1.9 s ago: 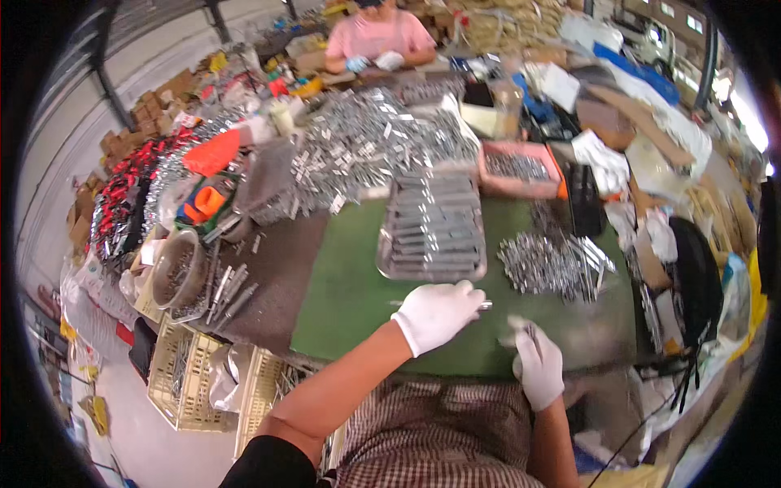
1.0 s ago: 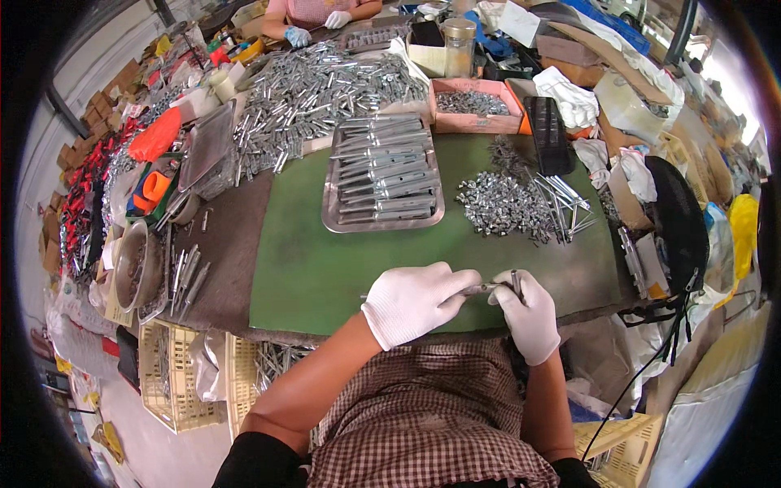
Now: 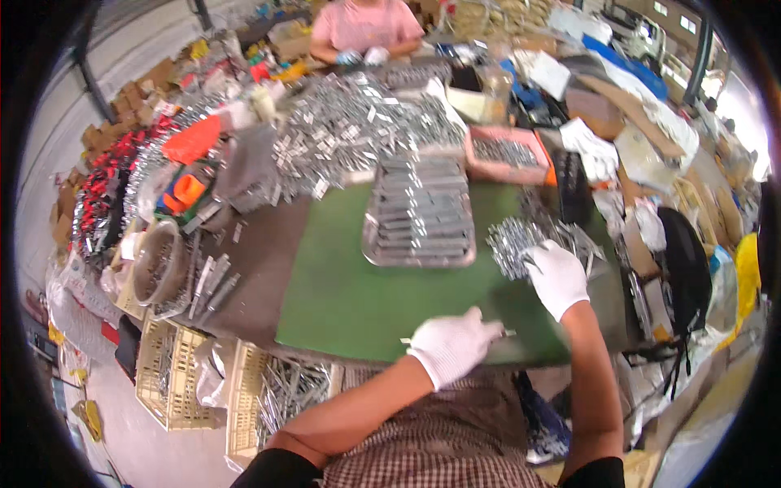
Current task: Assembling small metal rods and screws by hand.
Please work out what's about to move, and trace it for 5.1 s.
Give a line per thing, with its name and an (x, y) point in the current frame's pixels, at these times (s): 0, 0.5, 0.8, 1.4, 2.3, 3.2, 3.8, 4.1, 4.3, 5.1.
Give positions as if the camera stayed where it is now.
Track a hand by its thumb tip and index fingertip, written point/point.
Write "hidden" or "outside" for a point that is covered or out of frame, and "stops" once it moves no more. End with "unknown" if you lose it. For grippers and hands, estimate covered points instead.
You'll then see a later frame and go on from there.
silver metal rod assembly: hidden hidden hidden hidden hidden hidden hidden hidden (413, 178) (451, 319)
small metal hand tool: (521, 333) (515, 338) (545, 280) (522, 328) (545, 306) (523, 314) (510, 314) (507, 314) (506, 315) (517, 321)
left hand: (484, 340)/(490, 331) (484, 343)/(489, 333) (480, 344)/(485, 335) (487, 339)/(490, 329) (487, 338)/(500, 322) (336, 372)/(328, 354) (420, 232)/(426, 215) (436, 200)/(433, 185) (433, 201)/(432, 184) (475, 336)/(487, 312)
right hand: (535, 269)/(532, 263) (508, 338)/(511, 334) (534, 283)/(542, 282) (514, 330)/(517, 324) (563, 287)/(544, 309) (532, 296)/(521, 289) (503, 311)/(496, 306) (499, 313)/(494, 310) (497, 312)/(492, 309) (504, 324)/(502, 334)

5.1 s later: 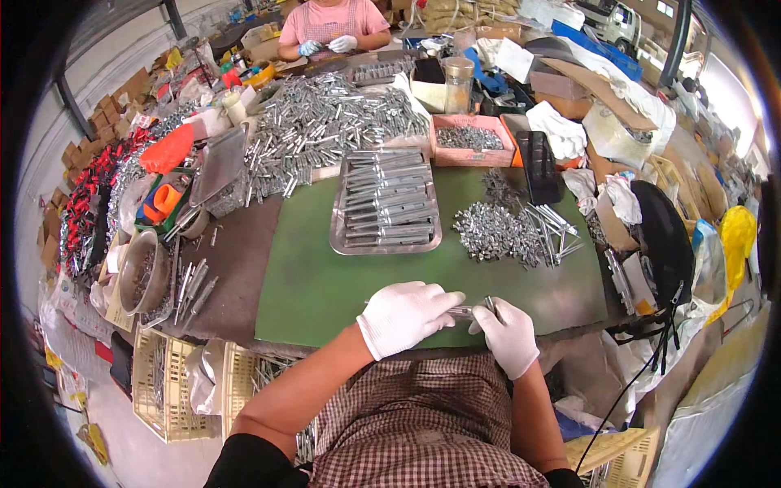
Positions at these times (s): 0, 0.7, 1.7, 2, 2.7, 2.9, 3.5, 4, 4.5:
silver metal rod assembly: (425, 307) (425, 333) (440, 323) (444, 322) (440, 328) (439, 325) (431, 321) (430, 334) (429, 334)
small metal hand tool: (492, 306) (519, 288) (514, 225) (524, 225) (500, 318) (505, 313) (493, 317) (530, 266) (519, 257)
left hand: (449, 323)/(460, 298) (448, 333)/(460, 323) (462, 331)/(466, 318) (464, 330)/(470, 317) (462, 331)/(466, 319) (463, 330)/(465, 316) (459, 323)/(460, 314) (457, 335)/(462, 326) (458, 332)/(461, 324)
right hand: (479, 310)/(478, 320) (513, 288)/(511, 292) (514, 234)/(513, 224) (517, 231)/(520, 220) (492, 321)/(496, 315) (497, 319)/(503, 316) (483, 319)/(485, 306) (518, 270)/(523, 266) (512, 262)/(519, 256)

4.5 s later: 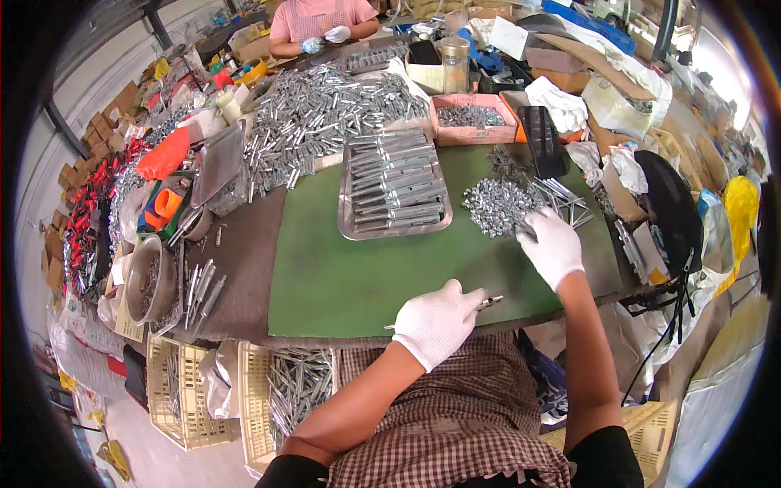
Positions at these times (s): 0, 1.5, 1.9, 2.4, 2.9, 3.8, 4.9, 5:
silver metal rod assembly: hidden hidden hidden hidden (388, 169) (448, 289) (451, 303) (450, 303)
small metal hand tool: (528, 231) (530, 279) (530, 270) (515, 269) (503, 284) (522, 277) (525, 260) (525, 258)
left hand: (473, 309)/(476, 301) (473, 312)/(476, 301) (464, 308)/(463, 292) (342, 315)/(342, 297) (410, 191)/(402, 177) (470, 297)/(480, 278) (477, 306)/(483, 293) (476, 305)/(482, 291)
right hand: (522, 236)/(528, 230) (542, 258)/(521, 289) (545, 249)/(526, 280) (514, 263)/(496, 262) (491, 283)/(480, 281) (508, 283)/(504, 287) (520, 222)/(513, 212) (512, 262)/(512, 256)

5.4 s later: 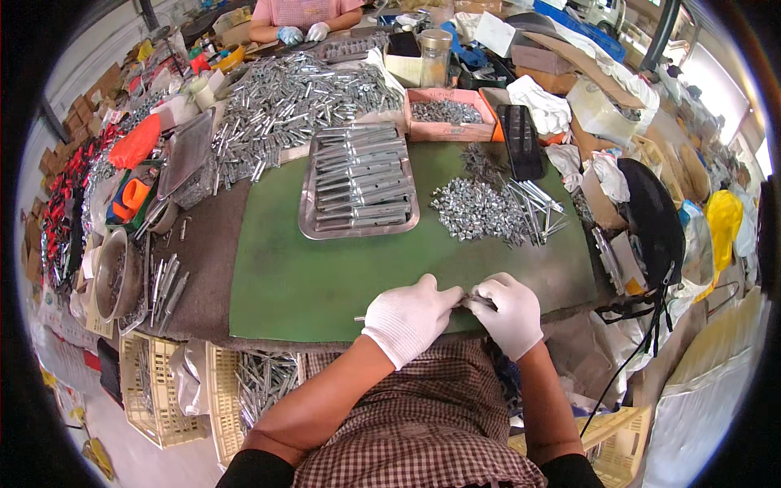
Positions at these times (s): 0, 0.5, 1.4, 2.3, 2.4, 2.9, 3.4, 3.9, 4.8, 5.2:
silver metal rod assembly: (415, 310) (419, 304) (437, 295) (421, 304) (421, 306) (417, 314) (414, 309) (412, 308) (223, 392) hidden
small metal hand tool: (482, 300) (528, 243) (524, 220) (515, 267) (506, 281) (482, 300) (475, 297) (508, 266) (518, 259) (506, 269)
left hand: (443, 311)/(451, 294) (449, 306)/(453, 293) (458, 303)/(467, 285) (449, 303)/(452, 293) (449, 307)/(451, 295) (446, 317)/(454, 300) (450, 312)/(458, 292) (441, 311)/(452, 293) (238, 383)/(229, 369) (203, 337)/(199, 320)
right hand: (470, 303)/(476, 298) (519, 243)/(524, 241) (520, 227)/(527, 218) (506, 270)/(510, 263) (492, 287)/(497, 280) (473, 307)/(485, 303) (470, 300)/(485, 296) (527, 246)/(501, 276) (520, 235)/(507, 218) (504, 267)/(496, 251)

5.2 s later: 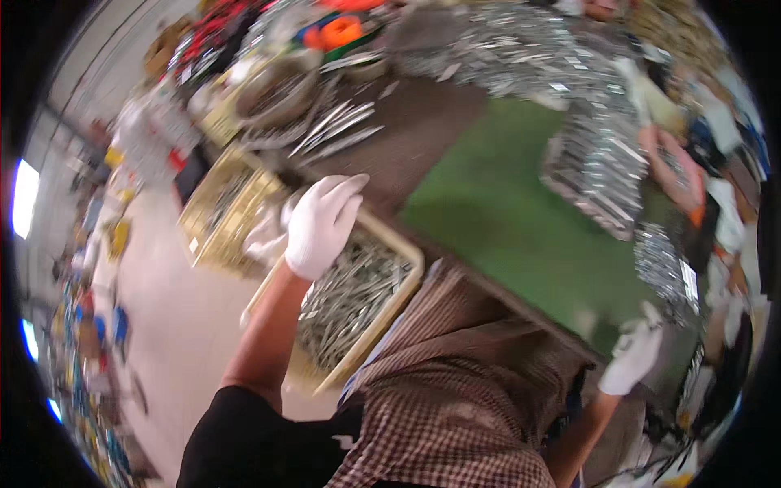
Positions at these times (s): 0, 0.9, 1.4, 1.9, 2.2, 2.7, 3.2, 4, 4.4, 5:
silver metal rod assembly: hidden (597, 123) (602, 67) (584, 285) (581, 298) (573, 298) (567, 308) (564, 307) (567, 306) (574, 305)
small metal hand tool: (640, 326) (616, 329) (616, 321) (628, 321) (628, 331) (624, 331) (629, 333) (636, 336) (661, 302) (617, 335)
left hand: (354, 199)/(361, 181) (611, 147)/(605, 139) (617, 76)/(612, 71) (596, 314)/(607, 296) (591, 315)/(612, 308) (590, 316)/(605, 312) (584, 324)/(593, 317) (585, 324)/(590, 316) (586, 326)/(592, 317) (588, 327)/(600, 316)
right hand: (642, 323)/(644, 306) (612, 324)/(616, 313) (611, 315)/(617, 304) (625, 321)/(613, 305) (619, 329)/(609, 331) (617, 330)/(612, 327) (661, 261)/(662, 253) (628, 325)/(629, 326) (654, 298)/(665, 296) (616, 326)/(619, 332)

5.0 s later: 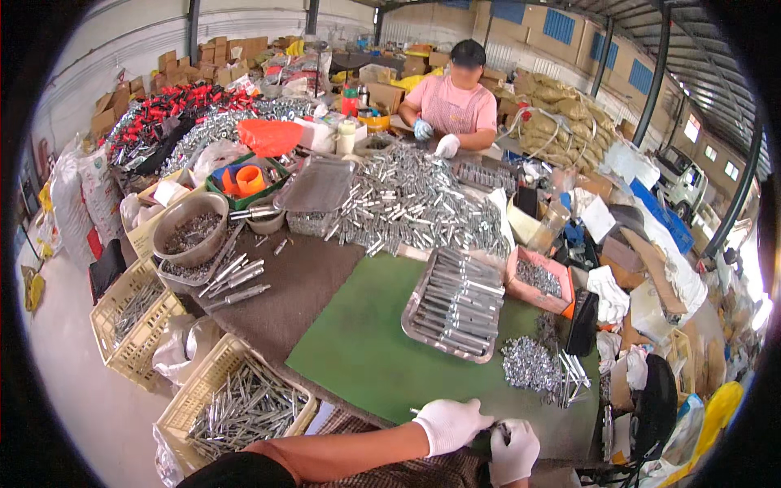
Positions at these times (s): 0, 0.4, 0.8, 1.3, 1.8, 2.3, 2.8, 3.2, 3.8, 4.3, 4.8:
silver metal rod assembly: hidden hidden hidden hidden hidden hidden (469, 271) (482, 280) (458, 404) (452, 410) (455, 413)
small metal hand tool: (504, 432) (500, 433) (503, 428) (532, 420) (531, 420) (512, 424) (509, 414) (513, 412) (513, 423) (514, 430) (521, 431)
left hand: (472, 433)/(483, 422) (474, 434)/(479, 426) (470, 431)/(484, 421) (466, 432)/(486, 422) (472, 424)/(470, 417) (269, 394)/(269, 379) (479, 292)/(481, 282) (487, 301)/(494, 285) (474, 427)/(477, 411) (467, 427)/(490, 412) (468, 423)/(487, 417)
right hand: (501, 425)/(505, 429) (494, 432)/(499, 428) (494, 429)/(505, 434) (551, 410)/(525, 427) (547, 413)/(526, 422) (529, 403)/(513, 397) (500, 410)/(490, 407) (510, 410)/(497, 401) (510, 421)/(491, 419) (501, 428)/(492, 432) (501, 431)/(504, 427)

